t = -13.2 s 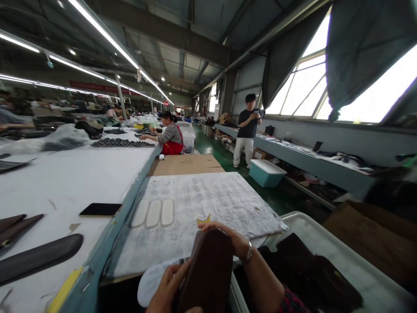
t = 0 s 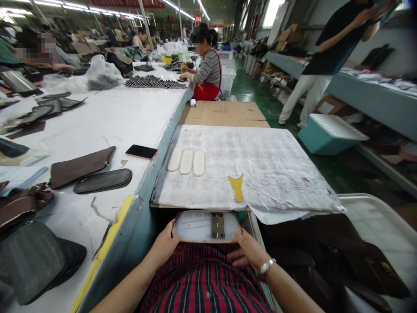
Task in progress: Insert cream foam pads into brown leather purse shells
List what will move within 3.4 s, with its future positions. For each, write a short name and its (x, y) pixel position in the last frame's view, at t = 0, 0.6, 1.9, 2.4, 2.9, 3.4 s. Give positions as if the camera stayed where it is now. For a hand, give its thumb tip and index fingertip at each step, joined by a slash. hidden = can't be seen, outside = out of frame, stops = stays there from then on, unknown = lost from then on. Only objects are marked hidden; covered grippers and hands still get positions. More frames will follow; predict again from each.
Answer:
left hand: (177, 231)/(177, 217) (186, 212)/(189, 209) (176, 223)/(170, 233) (178, 225)/(172, 234) stops
right hand: (235, 232)/(232, 229) (228, 210)/(229, 213) (241, 232)/(239, 234) (237, 227)/(242, 237) (239, 224)/(244, 233) (239, 223)/(241, 230)

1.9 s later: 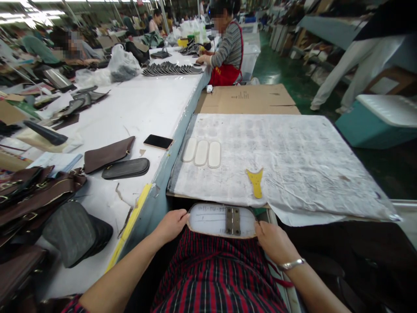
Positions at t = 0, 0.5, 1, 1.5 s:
right hand: (259, 231)/(256, 232) (255, 226)/(261, 236) (257, 223)/(262, 233) (257, 221)/(259, 229)

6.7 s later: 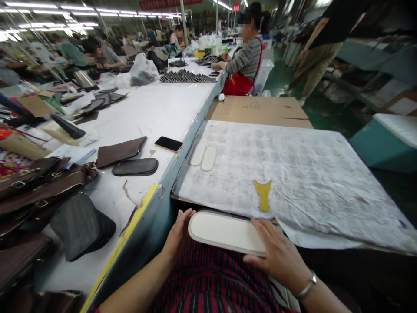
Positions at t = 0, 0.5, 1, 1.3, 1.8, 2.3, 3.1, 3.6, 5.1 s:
brown leather purse shell: (228, 239) (232, 238) (232, 240) (230, 239) (233, 238) (222, 234) (220, 234) (220, 234) (228, 238)
left hand: (180, 212)/(193, 209) (204, 222)/(197, 209) (193, 216)/(198, 209) (203, 225)/(197, 211) (201, 228)/(197, 206) (231, 269)/(245, 236) (241, 272)/(248, 240) (247, 272)/(257, 241) (194, 219)/(196, 221)
right hand: (247, 257)/(252, 222) (250, 252)/(255, 220) (248, 251)/(252, 220) (244, 249)/(251, 218) (241, 253)/(248, 217) (247, 247)/(255, 210) (274, 235)/(273, 238) (270, 232)/(269, 238) (259, 233)/(260, 235)

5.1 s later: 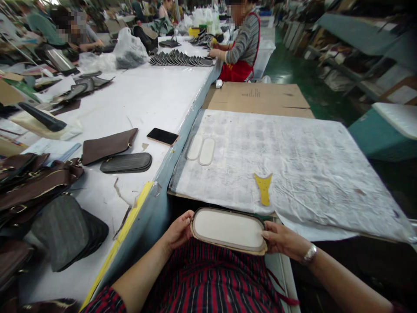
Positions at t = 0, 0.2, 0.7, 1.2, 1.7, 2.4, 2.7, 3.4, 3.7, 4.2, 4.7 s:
brown leather purse shell: (229, 237) (230, 235) (227, 234) (227, 235) (227, 235) (228, 237) (230, 238) (230, 233) (229, 233) (228, 232) (219, 230)
cream oval foam pad: (229, 230) (229, 229) (229, 229) (229, 229) (229, 229) (229, 229) (229, 229) (229, 229) (229, 229) (228, 228) (219, 225)
left hand: (194, 220)/(196, 220) (195, 219)/(194, 219) (201, 214)/(204, 196) (232, 210)/(236, 214) (234, 213)/(238, 220) (213, 209)/(217, 214) (212, 212)/(219, 212) (237, 216)/(243, 206) (232, 272)/(239, 247) (235, 251)/(242, 246) (208, 247)/(195, 208)
right hand: (263, 232)/(263, 232) (263, 232)/(264, 233) (269, 221)/(259, 207) (249, 211)/(240, 219) (238, 212)/(233, 223) (213, 208)/(216, 222) (215, 211)/(212, 219) (250, 213)/(238, 208) (257, 273)/(251, 245) (253, 250)/(258, 254) (227, 253)/(225, 209)

